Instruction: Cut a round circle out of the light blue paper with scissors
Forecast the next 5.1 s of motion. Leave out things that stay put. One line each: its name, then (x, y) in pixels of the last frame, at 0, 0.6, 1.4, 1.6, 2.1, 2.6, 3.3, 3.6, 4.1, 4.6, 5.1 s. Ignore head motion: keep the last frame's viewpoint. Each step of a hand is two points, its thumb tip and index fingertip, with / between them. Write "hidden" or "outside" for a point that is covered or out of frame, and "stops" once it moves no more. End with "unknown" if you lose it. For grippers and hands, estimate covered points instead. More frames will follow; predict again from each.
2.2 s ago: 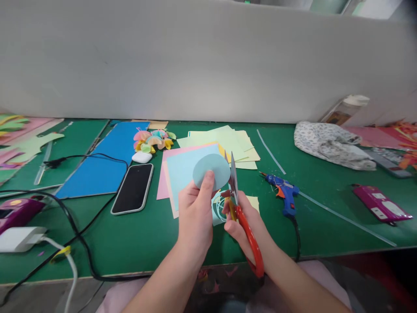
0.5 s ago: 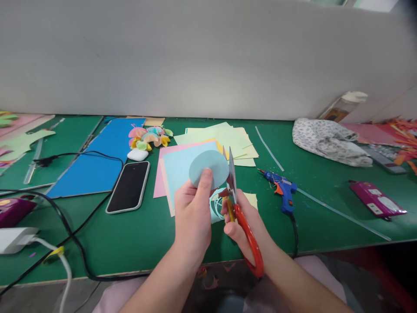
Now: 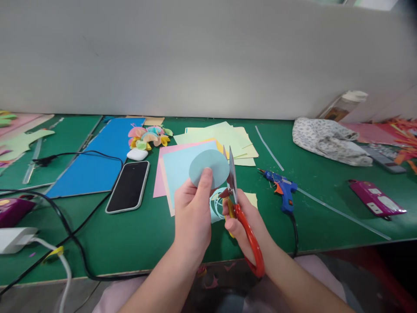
light blue paper circle: (209, 169) (208, 168) (207, 167) (206, 167) (205, 167) (204, 166) (200, 165) (198, 166) (196, 165) (193, 164) (190, 165)
scissors with red and yellow handles: (236, 205) (236, 206) (235, 206) (235, 206) (235, 206) (234, 206) (233, 207) (233, 207) (232, 208) (230, 210) (229, 211)
left hand: (213, 168)/(213, 168) (211, 165)/(212, 165) (209, 165)/(210, 166) (210, 166)/(210, 165) (209, 164)/(208, 164) (206, 164)/(207, 163) (204, 160)/(205, 161) (203, 158)/(203, 161) (198, 160)/(200, 162) (194, 158)/(197, 159) (191, 155)/(195, 161)
right hand: (225, 219)/(218, 202) (223, 219)/(221, 207) (224, 222)/(217, 202) (223, 223)/(218, 203) (224, 221)/(219, 206) (225, 224)/(218, 207) (224, 225)/(218, 208) (223, 226)/(217, 209) (223, 226)/(218, 210) (220, 226)/(219, 212) (218, 231)/(218, 213)

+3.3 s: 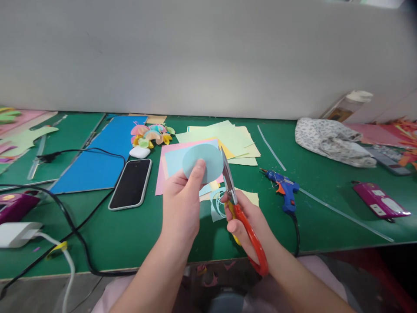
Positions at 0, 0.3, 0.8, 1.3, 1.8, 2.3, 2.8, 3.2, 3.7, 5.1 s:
light blue paper circle: (203, 163) (201, 164) (199, 163) (196, 162) (193, 163) (199, 168) (202, 169) (201, 169) (202, 173) (198, 169)
left hand: (207, 158)/(208, 159) (206, 156)/(206, 159) (201, 158)/(203, 160) (198, 156)/(200, 157) (194, 153)/(198, 159) (212, 162)/(210, 165) (216, 164)/(212, 169) (215, 163)/(210, 168) (216, 170)/(210, 180) (214, 166)/(209, 174)
right hand: (227, 223)/(220, 207) (226, 224)/(219, 208) (226, 224)/(220, 208) (223, 224)/(221, 210) (221, 229)/(220, 211) (231, 233)/(215, 205) (237, 237)/(217, 207) stops

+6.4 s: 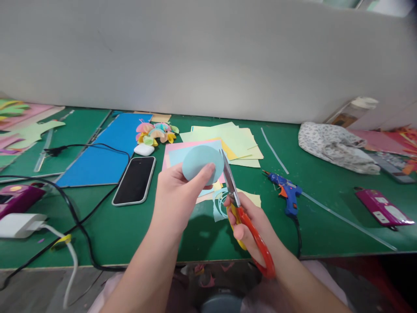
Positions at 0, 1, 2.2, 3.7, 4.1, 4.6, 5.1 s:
light blue paper circle: (203, 164) (198, 162) (195, 159) (207, 164) (205, 163) (215, 168) (216, 168)
left hand: (221, 162)/(213, 169) (216, 160)/(209, 165) (212, 156)/(206, 164) (221, 165)/(216, 174) (221, 163)/(214, 171) (229, 170)/(223, 177) (230, 169)/(224, 177)
right hand: (237, 235)/(225, 211) (236, 236)/(225, 212) (234, 241)/(223, 213) (241, 236)/(225, 209) (235, 213)/(223, 205) (248, 236)/(223, 203) (250, 233)/(223, 200)

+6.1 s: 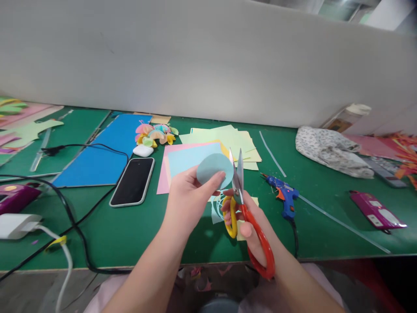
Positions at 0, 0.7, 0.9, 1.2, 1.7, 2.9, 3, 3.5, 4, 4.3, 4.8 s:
light blue paper circle: (215, 171) (223, 174) (230, 189) (227, 191) (231, 169) (214, 169) (214, 169) (216, 173) stops
scissors with red and yellow handles: (241, 206) (257, 186) (250, 184) (253, 178) (268, 181) (239, 207) (235, 210) (235, 211) (234, 211) (234, 210) hidden
left hand: (228, 171)/(221, 174) (228, 176)/(225, 175) (216, 191)/(232, 182) (214, 185)/(226, 174) (238, 172)/(212, 149) (224, 169)/(221, 168) (225, 170)/(221, 169) (226, 174)/(223, 170) (223, 174)/(216, 169) stops
right hand: (246, 229)/(222, 196) (240, 186)/(247, 174) (238, 192)/(242, 171) (241, 184)/(252, 177) (256, 183)/(257, 174) unknown

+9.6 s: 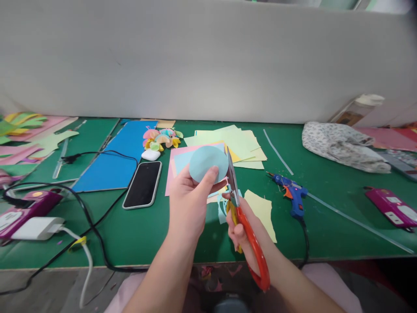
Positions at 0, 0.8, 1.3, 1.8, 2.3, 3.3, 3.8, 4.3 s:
light blue paper circle: (208, 165) (204, 164) (202, 164) (198, 163) (221, 172) (227, 175) stops
scissors with red and yellow handles: (238, 210) (237, 210) (236, 210) (237, 210) (247, 207) stops
left hand: (224, 164)/(215, 163) (220, 164)/(210, 160) (216, 162)/(207, 158) (212, 162)/(204, 157) (234, 172)/(227, 172) (240, 177)/(234, 176) (237, 175)/(231, 172) (238, 177)/(231, 174)
right hand: (231, 221)/(217, 196) (233, 224)/(216, 199) (233, 223)/(215, 201) (234, 222)/(217, 197) (243, 251)/(231, 190) (254, 234)/(230, 194) (255, 243)/(231, 192) (253, 240)/(230, 196)

